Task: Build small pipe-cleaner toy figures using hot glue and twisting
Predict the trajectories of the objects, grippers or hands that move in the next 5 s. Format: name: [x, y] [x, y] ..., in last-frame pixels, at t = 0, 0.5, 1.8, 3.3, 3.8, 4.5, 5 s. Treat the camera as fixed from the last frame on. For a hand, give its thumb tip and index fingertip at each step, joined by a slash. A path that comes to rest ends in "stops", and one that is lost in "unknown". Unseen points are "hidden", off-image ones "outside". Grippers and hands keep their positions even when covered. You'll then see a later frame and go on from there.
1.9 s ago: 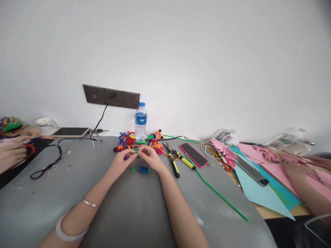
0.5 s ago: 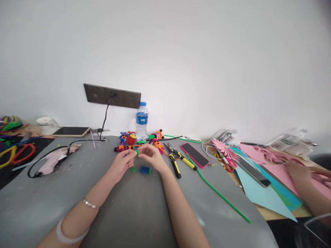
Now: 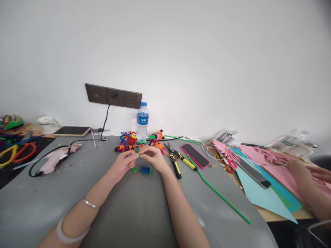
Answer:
pink hot glue gun: [55, 158] [55, 158] [55, 158] [55, 158] [55, 158] [62, 157] [63, 156]
purple pipe-cleaner figure with orange stem: [137, 155] [137, 155] [131, 158] [129, 149] [131, 154] [130, 146] [129, 146]
left hand: [140, 154]/[133, 160] [140, 154]/[133, 160] [141, 158]/[139, 160] [134, 151]/[133, 144] [134, 146]/[136, 147] [132, 144]/[130, 148] [136, 147]/[133, 147]
right hand: [140, 156]/[140, 155] [140, 157]/[138, 155] [142, 157]/[142, 156] [148, 151]/[155, 157] [69, 165]/[71, 154] [64, 181]/[68, 178] [67, 166]/[76, 148]

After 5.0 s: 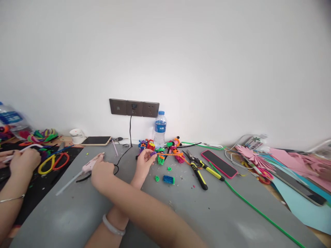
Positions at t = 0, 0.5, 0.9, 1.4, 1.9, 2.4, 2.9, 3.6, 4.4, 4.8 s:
pink hot glue gun: [92, 164] [145, 131] [179, 151] [172, 157] stops
left hand: [157, 155]/[154, 155] [155, 152]/[153, 153] [154, 151]/[153, 148] [152, 150]/[149, 148] [150, 150]/[148, 146] stops
right hand: [96, 173]/[102, 157] [139, 140]/[136, 140] [176, 155]/[167, 155] [171, 162]/[162, 164] [170, 164]/[161, 168] [170, 163]/[162, 167] [169, 164]/[161, 168] [170, 163]/[163, 168] stops

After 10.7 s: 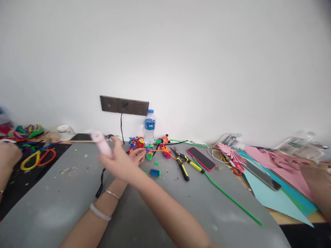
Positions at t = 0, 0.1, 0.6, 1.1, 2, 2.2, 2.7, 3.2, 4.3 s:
pink hot glue gun: [102, 143] [80, 154] [82, 164] [86, 166] stops
purple pipe-cleaner figure with orange stem: hidden [145, 148] [145, 146] [139, 144] [143, 147] [143, 148] [148, 151] stops
small green pipe-cleaner coil: [145, 172] [145, 172] [145, 172] [145, 172] [145, 170] [149, 157] [155, 147] [153, 149] [153, 151]
right hand: [100, 158]/[110, 140] [86, 172]/[93, 148] [82, 183]/[84, 172] [164, 160]/[162, 162] [146, 170]/[146, 169] [150, 157]/[150, 158] [157, 150]/[157, 150] [156, 151]/[154, 151] [156, 150]/[154, 151]

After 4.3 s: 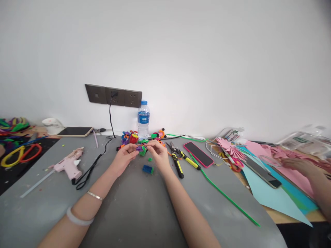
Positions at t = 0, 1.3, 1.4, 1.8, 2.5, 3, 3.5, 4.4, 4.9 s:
right hand: [147, 147]/[145, 147] [144, 153]/[145, 149] [144, 153]/[145, 150] [144, 153]/[145, 151] [148, 147]/[148, 146] [144, 151]/[145, 148] stops

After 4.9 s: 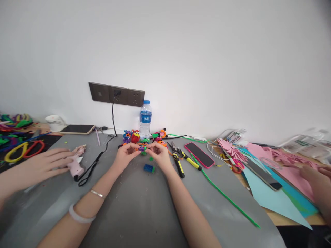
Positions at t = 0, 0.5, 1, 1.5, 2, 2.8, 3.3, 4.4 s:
purple pipe-cleaner figure with orange stem: [141, 148] [137, 143] [134, 144] [137, 146] [140, 148] stops
small green pipe-cleaner coil: [145, 148] [140, 142] [140, 144] [140, 145] [143, 148] stops
left hand: [141, 151]/[139, 149] [136, 145]/[135, 143] [134, 142]/[133, 146] [137, 146]/[136, 148] [139, 147]/[137, 149] [139, 147]/[138, 150] [139, 147]/[139, 147] [141, 149]/[138, 150]
right hand: [145, 150]/[146, 149] [150, 145]/[150, 143] [154, 144]/[155, 149] [147, 149]/[147, 147] [144, 151]/[145, 147] stops

